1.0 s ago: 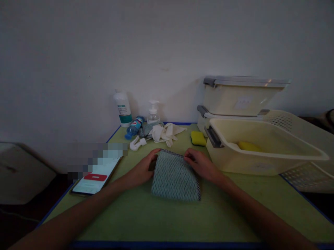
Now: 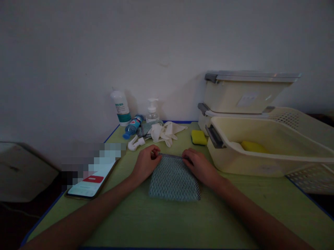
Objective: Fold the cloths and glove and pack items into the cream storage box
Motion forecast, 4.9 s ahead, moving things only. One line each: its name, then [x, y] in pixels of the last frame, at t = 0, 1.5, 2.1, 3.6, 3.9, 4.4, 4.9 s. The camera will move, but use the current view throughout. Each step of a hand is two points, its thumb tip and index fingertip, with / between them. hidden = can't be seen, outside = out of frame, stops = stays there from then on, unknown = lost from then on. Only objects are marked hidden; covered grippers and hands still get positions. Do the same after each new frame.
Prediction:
left hand: [160, 154]/[160, 153] [175, 184]/[172, 160] [172, 181]/[172, 159] [166, 176]/[171, 168] [167, 197]/[169, 184] [158, 190]/[166, 185] [162, 177]/[160, 181]
right hand: [185, 159]/[183, 162] [175, 190]/[176, 162] [178, 195]/[179, 160] [181, 214]/[174, 168] [183, 206]/[176, 191] [192, 187]/[183, 187] [189, 178]/[189, 179]

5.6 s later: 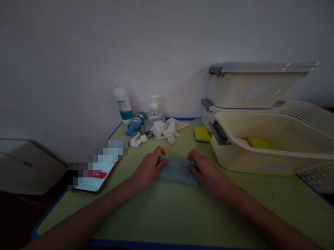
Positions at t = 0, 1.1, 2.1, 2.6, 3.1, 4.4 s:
left hand: [165, 159]/[165, 156] [168, 162]/[170, 165] [174, 173]/[175, 157] [173, 177]/[172, 157] [182, 194]/[184, 166] [171, 182]/[175, 161]
right hand: [191, 166]/[186, 162] [188, 164]/[184, 169] [174, 181]/[172, 159] [176, 185]/[177, 159] [177, 184]/[180, 159] [178, 183]/[179, 158]

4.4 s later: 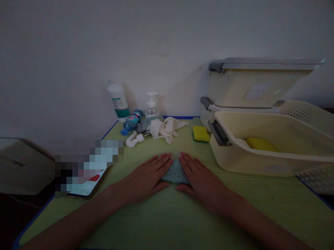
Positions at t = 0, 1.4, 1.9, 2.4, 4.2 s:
green patterned cloth: [175, 172] [174, 153] [203, 124] [290, 106] [228, 141]
left hand: [168, 184]/[173, 162] [160, 149]/[156, 151] [180, 126]/[176, 122] [251, 121]/[251, 114] [227, 122]/[241, 120]
right hand: [176, 185]/[177, 159] [190, 156]/[192, 156] [236, 129]/[237, 122] outside [240, 161]/[240, 161]

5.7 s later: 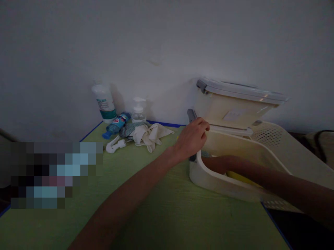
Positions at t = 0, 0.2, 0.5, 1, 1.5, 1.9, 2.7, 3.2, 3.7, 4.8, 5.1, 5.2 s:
white rubber glove: [150, 135] [150, 135] [150, 135] [150, 136] [150, 141] [154, 150] [153, 153] [152, 154] [153, 153] [152, 156] [144, 157] [144, 157]
blue detergent bottle: [117, 125] [117, 125] [117, 125] [117, 125] [117, 125] [117, 125] [117, 125] [117, 125] [120, 120] [130, 139] [134, 147] [136, 150]
left hand: [200, 131]/[208, 133] [177, 134]/[183, 135] [140, 140]/[146, 137] [141, 150]/[148, 139] [145, 146]/[146, 147] [150, 162]/[158, 159] [132, 146]/[134, 148] [130, 142]/[131, 142] [121, 128]/[118, 121] unknown

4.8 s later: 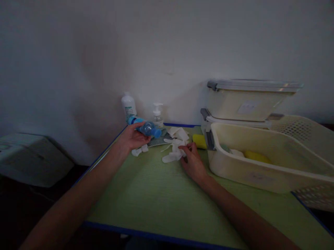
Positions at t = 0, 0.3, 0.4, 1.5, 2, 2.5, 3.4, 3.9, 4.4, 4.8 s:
blue detergent bottle: [153, 136] [158, 142] [160, 144] [163, 160] [165, 152] [162, 158] [166, 157] [167, 154] stops
right hand: [182, 157]/[176, 148] [171, 161]/[175, 148] [173, 158]/[176, 151] [173, 155]/[172, 143] [162, 167]/[168, 149] [167, 173]/[161, 162] [168, 174]/[165, 155] [168, 173]/[169, 150] [160, 182]/[173, 145] [160, 183]/[172, 148]

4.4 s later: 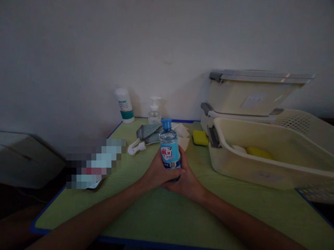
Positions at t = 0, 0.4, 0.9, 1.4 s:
blue detergent bottle: [170, 152] [169, 152] [170, 150] [193, 108]
left hand: [183, 168]/[176, 153] [180, 158]/[173, 151] [179, 160]/[170, 151] [202, 115]/[193, 113]
right hand: [160, 184]/[174, 143] [160, 185]/[173, 145] [167, 179]/[175, 145] [171, 175]/[174, 153]

